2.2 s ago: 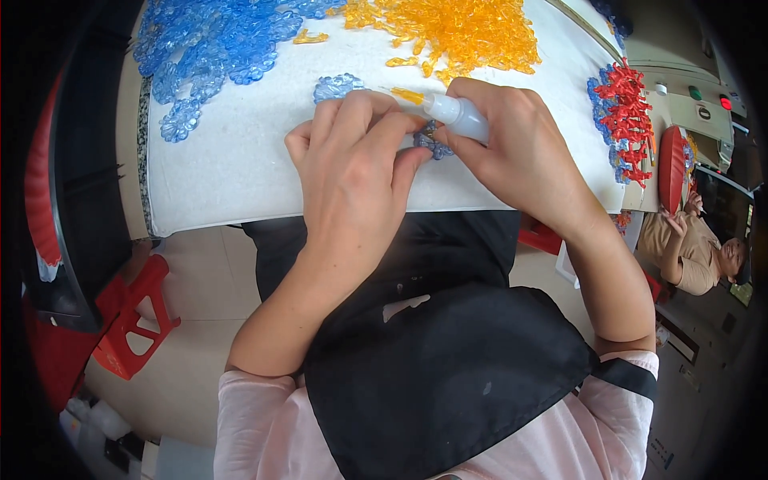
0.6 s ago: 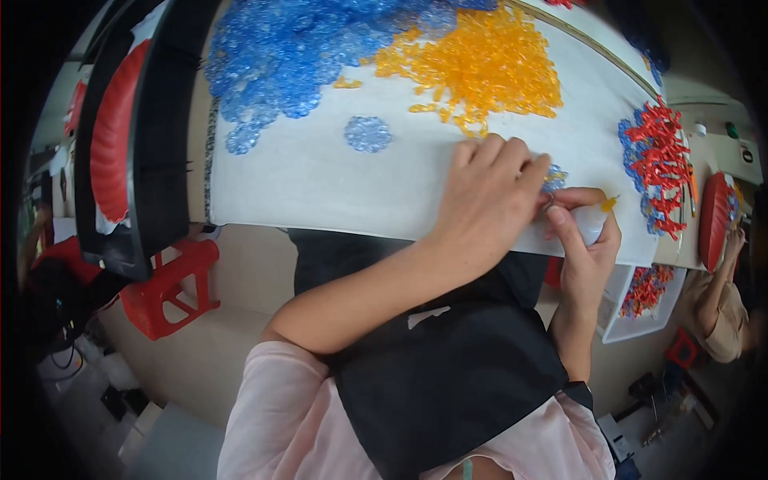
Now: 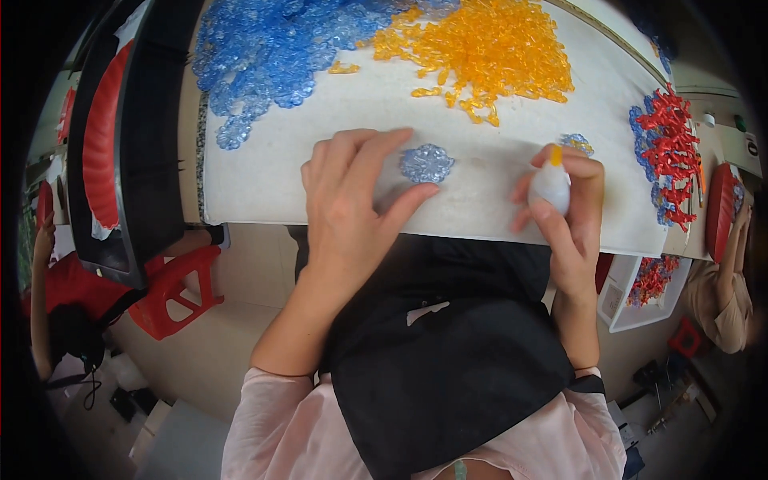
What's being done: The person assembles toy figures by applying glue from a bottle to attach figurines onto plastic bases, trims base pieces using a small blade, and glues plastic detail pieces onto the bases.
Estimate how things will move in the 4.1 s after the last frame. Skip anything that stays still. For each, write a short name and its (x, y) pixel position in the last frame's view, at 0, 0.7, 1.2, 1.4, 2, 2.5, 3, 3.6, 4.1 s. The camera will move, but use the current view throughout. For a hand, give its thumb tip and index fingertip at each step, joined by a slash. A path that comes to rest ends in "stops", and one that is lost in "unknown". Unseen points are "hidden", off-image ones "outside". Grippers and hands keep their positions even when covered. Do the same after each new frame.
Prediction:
glue bottle with yellow nozzle: (550, 186) (507, 192) (502, 193) (500, 194) (565, 165) (509, 203) (526, 169) (470, 139) (459, 135)
small yellow plastic detail piece: (426, 92) (426, 92) (426, 92) (426, 92) (424, 93) (459, 214) (463, 174) (434, 158) (430, 155)
left hand: (410, 182)/(401, 139) (414, 179)/(413, 150) unknown
right hand: (538, 199)/(549, 160) (482, 213)/(526, 174) unknown

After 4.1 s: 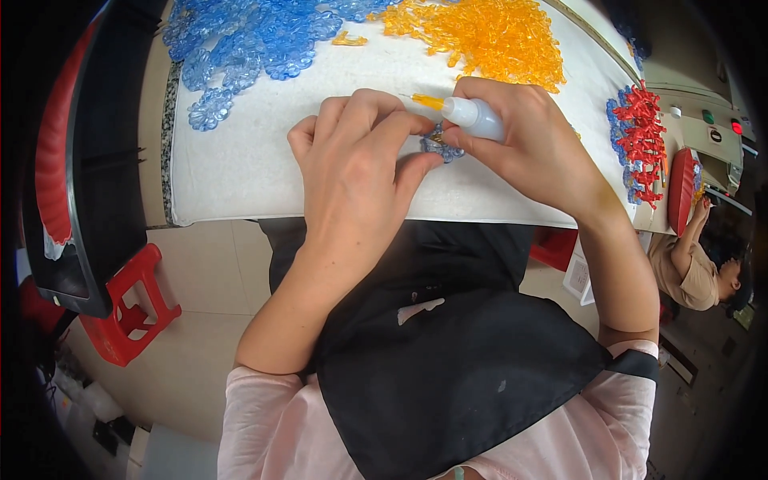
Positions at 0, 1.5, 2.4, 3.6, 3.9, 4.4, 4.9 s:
glue bottle with yellow nozzle: (473, 116) (458, 117) (498, 116) (591, 165) stops
blue flower-shaped plastic base: (443, 143) (442, 146) (444, 140) (527, 152) stops
red scalloped plate with gold emblem: (682, 192) (682, 192) (682, 192) (682, 192) (682, 192) (683, 192) (685, 154)
orange utility knife: (655, 151) (655, 151) (655, 151) (655, 151) (651, 132) (672, 121) (672, 121)
thin red pencil-like tool: (655, 149) (655, 149) (655, 149) (655, 149) (648, 123) (679, 143) (679, 143)
slim metal blade tool: (657, 173) (657, 173) (657, 173) (657, 173) (641, 123) (662, 124) (662, 124)
right hand: (453, 133)/(455, 105) (446, 132)/(451, 106) (464, 130)/(473, 116) (660, 191)/(672, 186) (643, 143)/(652, 128) (676, 181)/(684, 175) (673, 174)/(680, 173)

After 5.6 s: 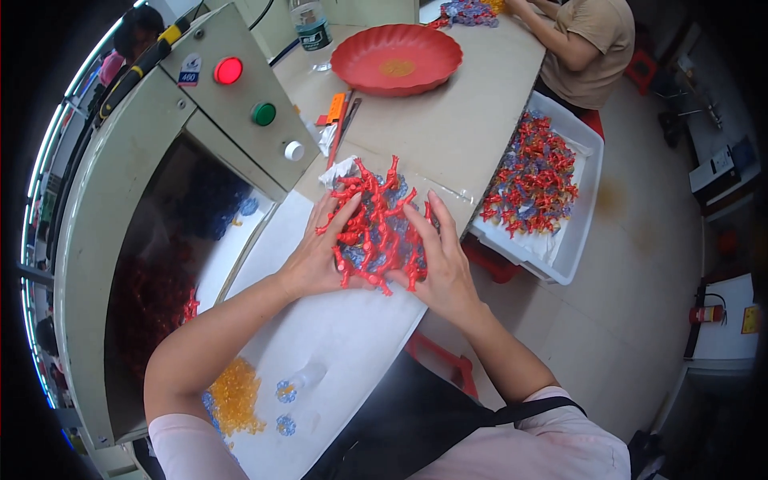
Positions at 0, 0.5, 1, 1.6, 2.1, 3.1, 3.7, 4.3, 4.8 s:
red scalloped plate with gold emblem: (396, 61) (396, 61) (396, 61) (410, 34) (405, 38) (314, 240) (355, 232) (400, 176) (411, 148)
bunch of red figurines on blue bases: (378, 228) (430, 137) (440, 127) (430, 121) (435, 122) (444, 71) (422, 69) (404, 64) (399, 66)
left hand: (371, 290)/(363, 196) (438, 187)/(412, 109) (393, 125)/(386, 83) (370, 69)/(371, 63) (300, 133)/(308, 104) (223, 324)/(225, 314) (248, 299)/(255, 291) (320, 224)/(326, 214) (319, 191)/(340, 172)
right hand: (392, 273)/(409, 206) (447, 160)/(470, 116) (467, 156)/(482, 119) (450, 152)/(473, 101) (442, 178)/(413, 173) (384, 97)/(375, 89) (413, 91)/(409, 62) (424, 81)/(451, 39) (488, 132)/(482, 104)

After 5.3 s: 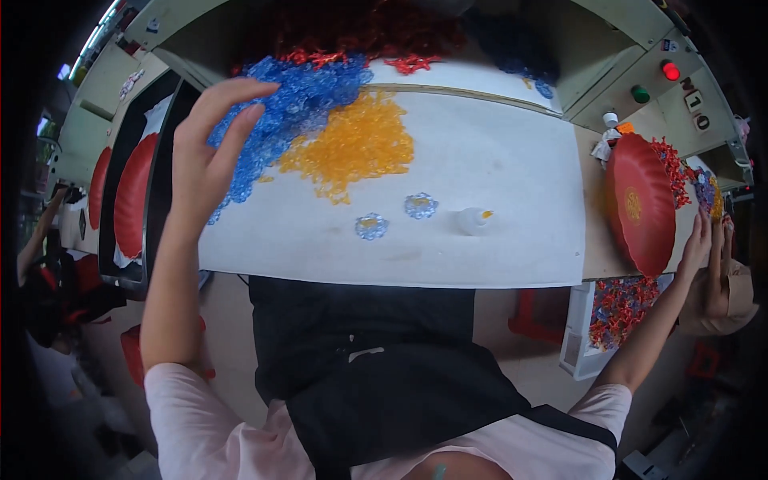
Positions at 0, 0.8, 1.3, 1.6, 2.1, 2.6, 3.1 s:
glue bottle with yellow nozzle: (469, 221) (441, 253) (468, 188) (449, 219) (429, 228) (411, 231) (398, 238)
blue flower-shaped plastic base: (371, 226) (427, 205) (447, 188) (459, 178) stops
blue flower-shaped plastic base: hidden hidden hidden (254, 217) (320, 237) (332, 243) (324, 237)
small yellow plastic detail piece: (371, 223) (409, 201) (424, 190) (432, 184) (446, 174) stops
left hand: (257, 111)/(267, 93) (410, 212)/(416, 181) (252, 205)/(246, 190) (259, 216)/(252, 205) (313, 245)/(311, 228) (333, 260)/(327, 222) (317, 257)/(310, 228)
right hand: (698, 216)/(701, 207) (432, 266)/(435, 229) (462, 185)/(471, 164) (442, 223)/(456, 191) (428, 242)/(445, 194) (404, 247)/(432, 218) (397, 253)/(420, 222)

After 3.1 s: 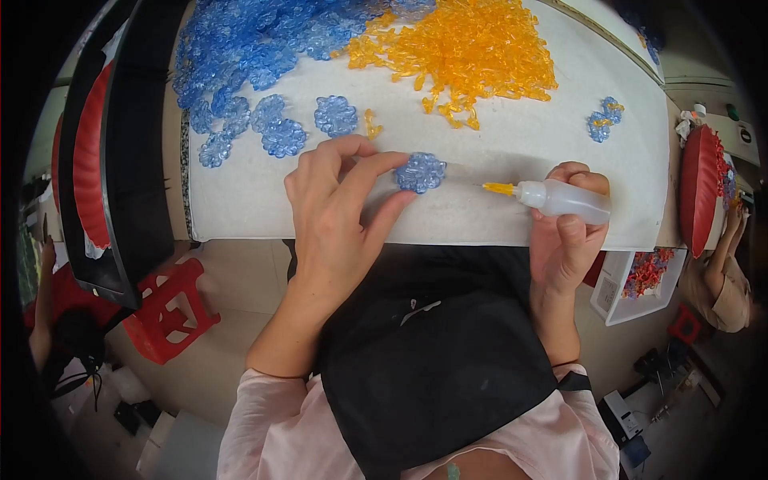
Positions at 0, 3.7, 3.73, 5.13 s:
glue bottle with yellow nozzle: (559, 199) (517, 193) (513, 187) (448, 153)
small yellow plastic detail piece: (371, 122) (450, 183) (447, 178) (423, 167)
left hand: (402, 200)/(398, 159) (417, 203)/(410, 167) (417, 201)/(410, 166) (420, 190)/(408, 163)
right hand: (558, 220)/(575, 178) (468, 188)/(478, 180) (465, 184)/(475, 176) (435, 168)/(447, 143)

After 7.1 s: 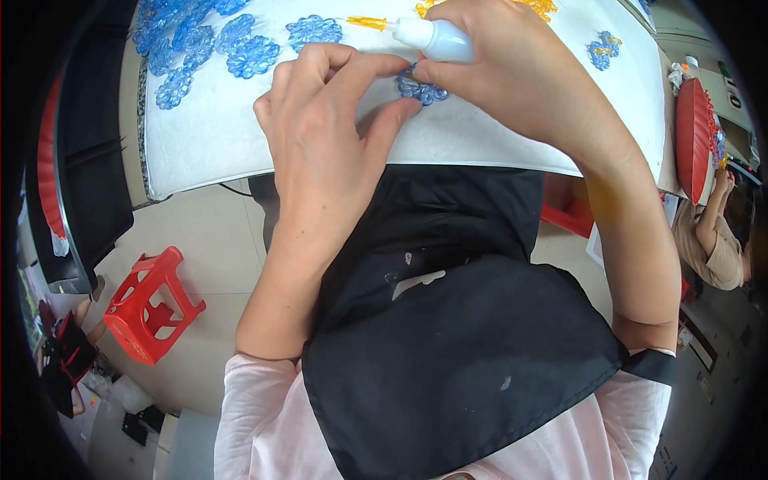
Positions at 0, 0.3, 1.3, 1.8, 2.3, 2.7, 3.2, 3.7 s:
glue bottle with yellow nozzle: (434, 40) (433, 44) (551, 106) (513, 95) (603, 131) (586, 121) (558, 117) (565, 85)
blue flower-shaped plastic base: (422, 84) (423, 85) (596, 78) stops
blue flower-shaped plastic base: (314, 34) (314, 34) (314, 34) (382, 50) outside hidden hidden hidden
blue flower-shaped plastic base: (253, 56) (253, 56) (253, 56) (253, 56) (253, 56) (253, 56) (356, 67) (400, 74)
small yellow plastic detail piece: (414, 73) (467, 67) (601, 76) stops
left hand: (401, 106)/(392, 73) (407, 106)/(401, 69) (359, 75)/(373, 9) (377, 84)/(365, 33) outside outside (355, 96)/(321, 40) (390, 112)/(369, 80)
right hand: (425, 64)/(438, 53) (428, 66)/(439, 41) (537, 124)/(545, 76) (498, 119)/(504, 56) (587, 150)/(604, 93) (584, 137)/(595, 85) (550, 136)/(560, 79) (564, 106)/(573, 67)

